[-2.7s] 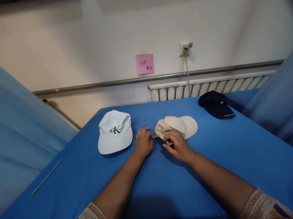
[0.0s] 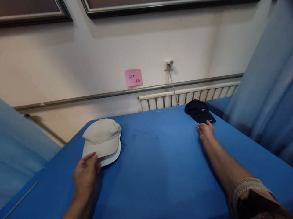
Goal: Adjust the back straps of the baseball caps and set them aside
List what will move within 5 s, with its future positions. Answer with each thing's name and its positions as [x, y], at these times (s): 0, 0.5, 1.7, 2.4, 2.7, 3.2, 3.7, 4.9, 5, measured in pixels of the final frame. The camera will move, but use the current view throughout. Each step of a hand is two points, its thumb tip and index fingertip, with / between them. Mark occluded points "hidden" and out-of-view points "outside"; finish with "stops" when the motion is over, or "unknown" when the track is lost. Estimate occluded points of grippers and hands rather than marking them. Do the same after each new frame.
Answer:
navy baseball cap: [199, 111] [181, 110] [164, 133] [164, 133] [164, 133] [164, 134] [165, 135] [162, 141] [160, 141]
left hand: [98, 156]/[95, 154] [157, 143]/[157, 142] [149, 143]/[148, 139] [154, 149]/[152, 143] [156, 150]/[154, 147] [157, 149]/[158, 147] [155, 150]/[153, 145] [145, 142]/[144, 145] [147, 143]/[144, 142]
right hand: [200, 124]/[206, 120] [196, 123]/[197, 120] [160, 149]/[157, 143] [160, 147]/[156, 143] [159, 148]/[155, 142] [158, 150]/[153, 144] [159, 146]/[155, 141] [181, 128]/[183, 128] [178, 129]/[178, 133]

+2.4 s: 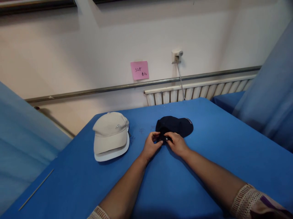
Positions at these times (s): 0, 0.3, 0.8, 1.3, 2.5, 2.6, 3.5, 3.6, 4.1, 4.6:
navy baseball cap: [174, 126] [174, 126] [174, 127] [174, 128] [170, 134] [168, 134] [160, 122] [150, 117] [105, 126] [106, 132]
left hand: [162, 142]/[160, 136] [164, 142]/[163, 139] [166, 142]/[167, 140] [164, 142]/[162, 138] [153, 135]/[152, 137] [155, 136]/[152, 134] [158, 135]/[156, 132] [148, 131]/[146, 128] [98, 141]/[95, 143] [93, 155]/[91, 154]
right hand: [168, 140]/[164, 136] [168, 140]/[163, 135] [167, 142]/[161, 136] [168, 139]/[163, 134] [189, 121]/[190, 122] [187, 122]/[186, 126] [167, 140]/[167, 138] [167, 140]/[166, 140] [166, 144]/[166, 144] [167, 145]/[166, 144]

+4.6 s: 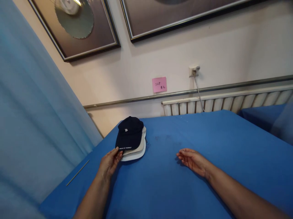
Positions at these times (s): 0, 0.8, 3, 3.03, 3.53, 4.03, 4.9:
navy baseball cap: [130, 133] [129, 132] [129, 132] [129, 132] [129, 132] [146, 139] [176, 150]
left hand: [119, 150]/[118, 149] [179, 134]/[177, 136] [160, 130]/[160, 136] [159, 133]/[159, 137] [129, 153]/[128, 150] unknown
right hand: [181, 153]/[181, 152] [189, 136]/[187, 142] [189, 129]/[185, 139] [188, 133]/[184, 141] [184, 151]/[183, 152] [184, 153]/[183, 153] [201, 135]/[199, 138]

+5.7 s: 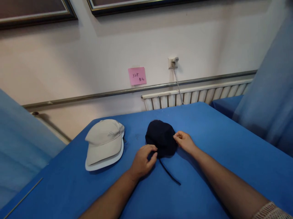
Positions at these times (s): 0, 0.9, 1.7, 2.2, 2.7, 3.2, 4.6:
navy baseball cap: [161, 138] [158, 133] [156, 133] [155, 134] [154, 135] stops
left hand: [156, 153]/[158, 148] [157, 156]/[162, 155] [157, 155]/[161, 154] [168, 173]/[170, 166] [160, 155]/[161, 156] [158, 152]/[158, 152] [159, 154]/[159, 153]
right hand: [173, 137]/[175, 139] [177, 142]/[173, 142] [169, 150]/[166, 147] [165, 146]/[167, 147] [165, 147]/[166, 147] [163, 149]/[165, 148] [162, 153]/[164, 151]

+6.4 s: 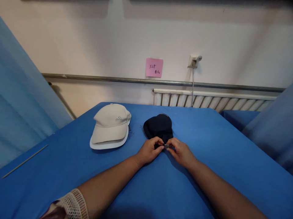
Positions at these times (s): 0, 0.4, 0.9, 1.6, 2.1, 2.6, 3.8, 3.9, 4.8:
right hand: [169, 149]/[166, 146] [170, 148]/[167, 145] [169, 149]/[166, 146] [174, 141]/[173, 142] [169, 145]/[169, 148] [170, 142]/[172, 145] [166, 145]/[170, 145] [167, 143]/[171, 145] [170, 142]/[172, 146]

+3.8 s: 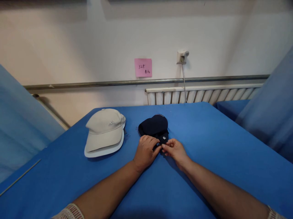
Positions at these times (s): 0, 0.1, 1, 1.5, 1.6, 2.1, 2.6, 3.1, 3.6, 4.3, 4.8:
right hand: [161, 144]/[166, 145] [161, 143]/[167, 143] [164, 141]/[168, 145] [165, 140]/[168, 144] [165, 140]/[168, 144] [165, 140]/[167, 143] [168, 138]/[169, 141] [166, 139]/[168, 142] [166, 139]/[169, 140] [162, 143]/[165, 146] [162, 144]/[166, 146]

